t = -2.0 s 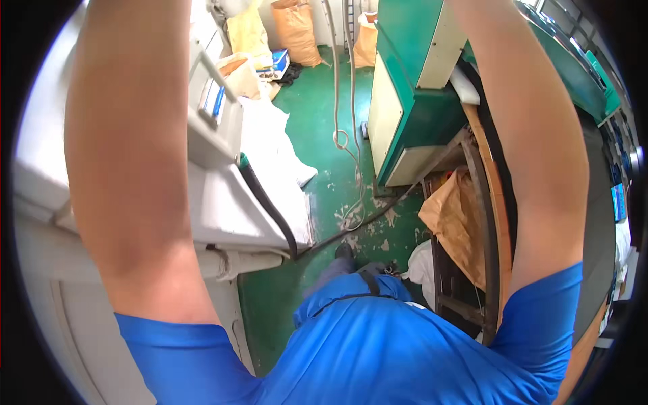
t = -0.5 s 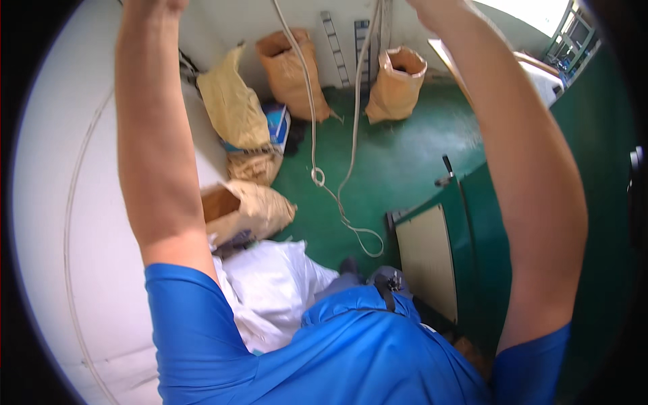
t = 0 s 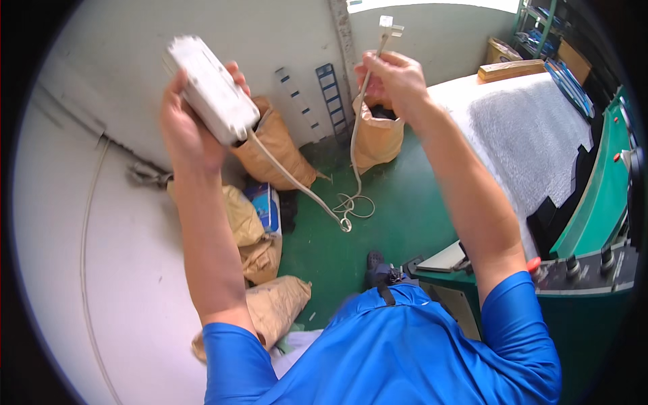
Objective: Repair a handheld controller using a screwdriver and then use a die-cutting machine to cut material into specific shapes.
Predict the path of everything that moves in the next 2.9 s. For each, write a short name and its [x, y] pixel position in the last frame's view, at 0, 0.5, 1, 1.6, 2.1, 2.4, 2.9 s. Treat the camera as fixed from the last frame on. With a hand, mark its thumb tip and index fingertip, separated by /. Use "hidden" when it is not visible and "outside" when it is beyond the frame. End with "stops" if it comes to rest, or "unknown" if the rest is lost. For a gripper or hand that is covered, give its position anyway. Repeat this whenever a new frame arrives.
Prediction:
white power strip: [212, 89] [340, 70] [395, 79] [442, 15] [480, 39] [490, 51] [503, 51]
white three-pin plug on cord: [389, 28] [401, 60] [417, 70] [440, 2] [485, 30] [499, 52] [515, 56]
left hand: [179, 73]/[210, 59] [333, 52]/[343, 52] [409, 64]/[417, 73] [439, 1]/[448, 9] [485, 29]/[490, 36] [498, 50]/[500, 58] [514, 53]/[513, 62]
right hand: [365, 56]/[362, 58] [396, 82]/[393, 81] [403, 79]/[409, 77] [443, 69]/[454, 65] [576, 116]/[583, 119] unknown

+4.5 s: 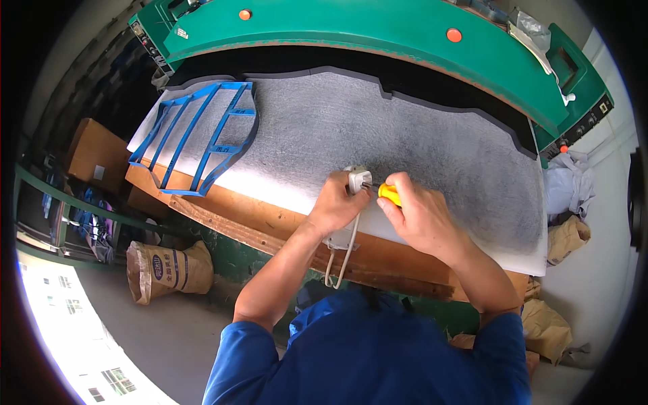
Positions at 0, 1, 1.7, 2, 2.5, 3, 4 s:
white power strip: [342, 231] [350, 224] [349, 185] [346, 200] [337, 214] stops
white three-pin plug on cord: [359, 181] [361, 178] [363, 195] [365, 212] [393, 228] [395, 178] [406, 165]
stubby yellow screwdriver: [387, 192] [361, 175] [399, 234] [405, 240] [432, 248] [432, 181] [425, 149]
left hand: [368, 193]/[366, 191] [364, 187]/[360, 171] [372, 207]/[361, 197] [374, 225]/[369, 219] [381, 219]/[405, 220] [385, 166]/[406, 173] [395, 149]/[415, 161]
right hand: [382, 201]/[395, 189] [376, 181]/[380, 171] [390, 231]/[401, 216] [395, 249]/[400, 231] [431, 246]/[438, 220] [416, 186]/[428, 155] [416, 154]/[416, 126]

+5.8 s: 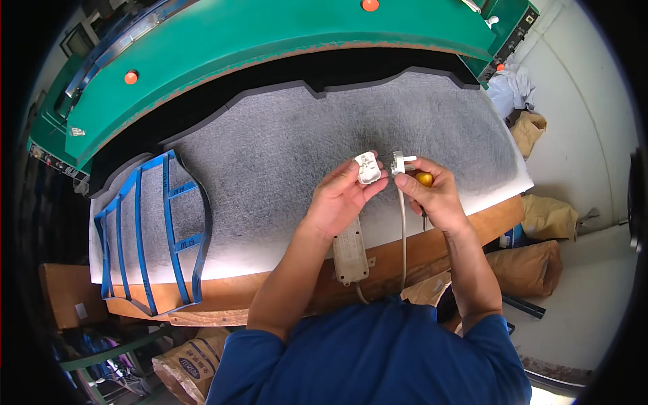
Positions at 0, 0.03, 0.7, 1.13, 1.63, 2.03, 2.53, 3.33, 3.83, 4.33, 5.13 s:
white three-pin plug on cord: [399, 163] [399, 163] [403, 171] [401, 169] [400, 171] [399, 170] [397, 170] [406, 174] [404, 175] [399, 174] [396, 175]
white plug cover: [368, 168] [368, 168] [366, 168] [362, 175] [382, 191] [384, 193] [382, 192] [381, 196] [379, 198] [373, 192] [371, 189]
stubby yellow screwdriver: [424, 182] [424, 183] [425, 198] [423, 195] [420, 196] [418, 195] [417, 196] [422, 198] [420, 200] [417, 199] [414, 199]
left hand: [351, 161]/[373, 155] [351, 162]/[373, 155] [350, 160]/[376, 156] [357, 164]/[372, 160] [391, 190]/[394, 175] [391, 191]/[395, 176] [390, 192]/[393, 180] [394, 193]/[395, 175] [389, 193]/[393, 176] [388, 191]/[388, 175] [386, 190]/[385, 177]
right hand: [398, 177]/[395, 169] [399, 177]/[395, 170] [420, 175]/[392, 169] [418, 170]/[389, 168] [420, 167]/[396, 180] [417, 166]/[395, 180] [417, 166]/[396, 182] [426, 166]/[398, 183] [424, 169]/[400, 186] [418, 168]/[401, 190] [415, 168]/[393, 188]

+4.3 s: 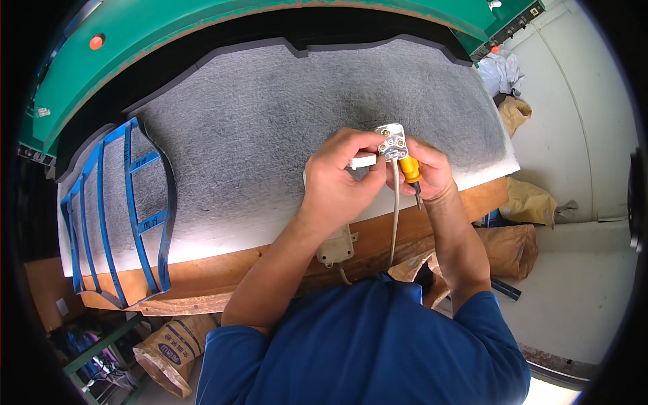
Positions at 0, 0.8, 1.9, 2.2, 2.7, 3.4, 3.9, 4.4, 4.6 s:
white plug cover: [362, 160] [360, 156] [360, 158] [362, 161] [361, 162] [350, 143] [358, 140] stops
left hand: [379, 160]/[382, 142] [377, 158]/[377, 143] [377, 162]/[376, 144] [379, 163]/[379, 146] [382, 163]/[381, 145] [343, 143]/[347, 119] [361, 151]/[358, 121] [367, 147]/[361, 124] [365, 142]/[360, 121]
right hand: [413, 136]/[393, 160] [410, 136]/[384, 157] [410, 137]/[381, 155] [415, 140]/[383, 156] [416, 141]/[384, 155] [414, 138]/[368, 142] [413, 138]/[373, 141] [413, 140]/[374, 140] [412, 139]/[377, 144]

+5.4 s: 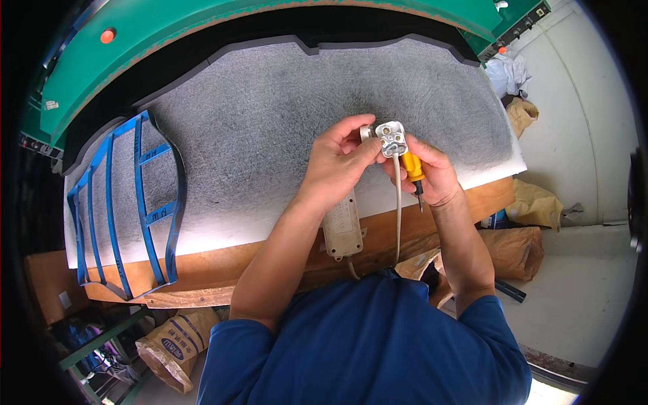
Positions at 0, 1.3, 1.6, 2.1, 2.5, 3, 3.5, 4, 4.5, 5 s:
white three-pin plug on cord: [391, 139] [394, 149] [397, 151] [392, 160] [396, 163] [396, 166] [397, 164] [389, 161] [388, 157] [389, 163]
white plug cover: [367, 134] [368, 142] [370, 146] [371, 162] [372, 166] [375, 169] [377, 167] [369, 164] [370, 161] [366, 159]
stubby yellow screwdriver: [413, 169] [414, 178] [414, 180] [411, 186] [455, 167] [439, 161] [437, 162] [433, 161] [435, 163] [507, 136]
left hand: [380, 142]/[374, 121] [382, 156]/[384, 125] [389, 169]/[392, 129] [398, 181]/[404, 140] [400, 186]/[406, 145] [404, 190]/[409, 148] [405, 189]/[409, 148] [400, 180]/[400, 147] [398, 175]/[395, 145] [396, 175]/[400, 147]
right hand: [413, 134]/[382, 152] [419, 145]/[384, 159] [418, 145]/[382, 161] [413, 148]/[389, 169] [491, 148]/[482, 132] [464, 143]/[462, 131] [461, 149]/[464, 137] [420, 176]/[425, 144] [407, 165]/[438, 150] [479, 127]/[490, 120]

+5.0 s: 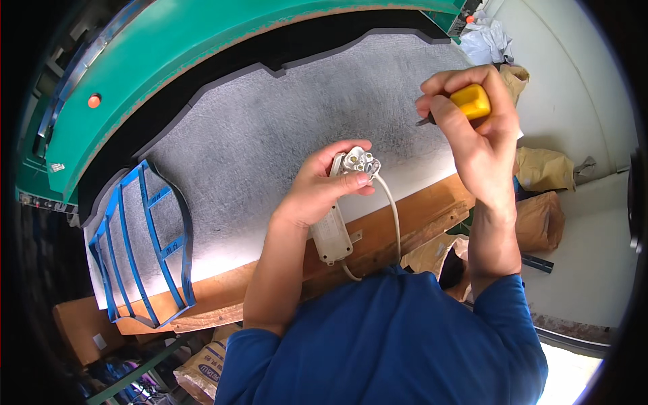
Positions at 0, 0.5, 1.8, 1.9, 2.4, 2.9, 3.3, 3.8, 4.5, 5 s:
white three-pin plug on cord: [360, 164] [365, 163] [370, 151] [369, 151] [376, 149] [376, 151] [377, 151] [375, 150] stops
stubby yellow screwdriver: [462, 105] [402, 169] [406, 163] [408, 163] [418, 170] [417, 176] [417, 176] [411, 175] [404, 170] [431, 145]
left hand: [368, 174]/[369, 145] [349, 159]/[367, 148] [362, 163]/[357, 160] [362, 162]/[359, 161] [357, 151]/[363, 151] [361, 154]/[365, 146] [362, 152]/[366, 145] [363, 144]/[365, 144] [363, 153]/[367, 143] [364, 153]/[368, 145]
right hand: [428, 106]/[438, 95] [372, 181]/[372, 159] [387, 159]/[379, 151] [386, 162]/[381, 151] [382, 174]/[389, 146] [382, 177]/[392, 147] [382, 175]/[392, 146] [376, 176]/[388, 147] [378, 170]/[386, 150] [413, 131]/[414, 126]

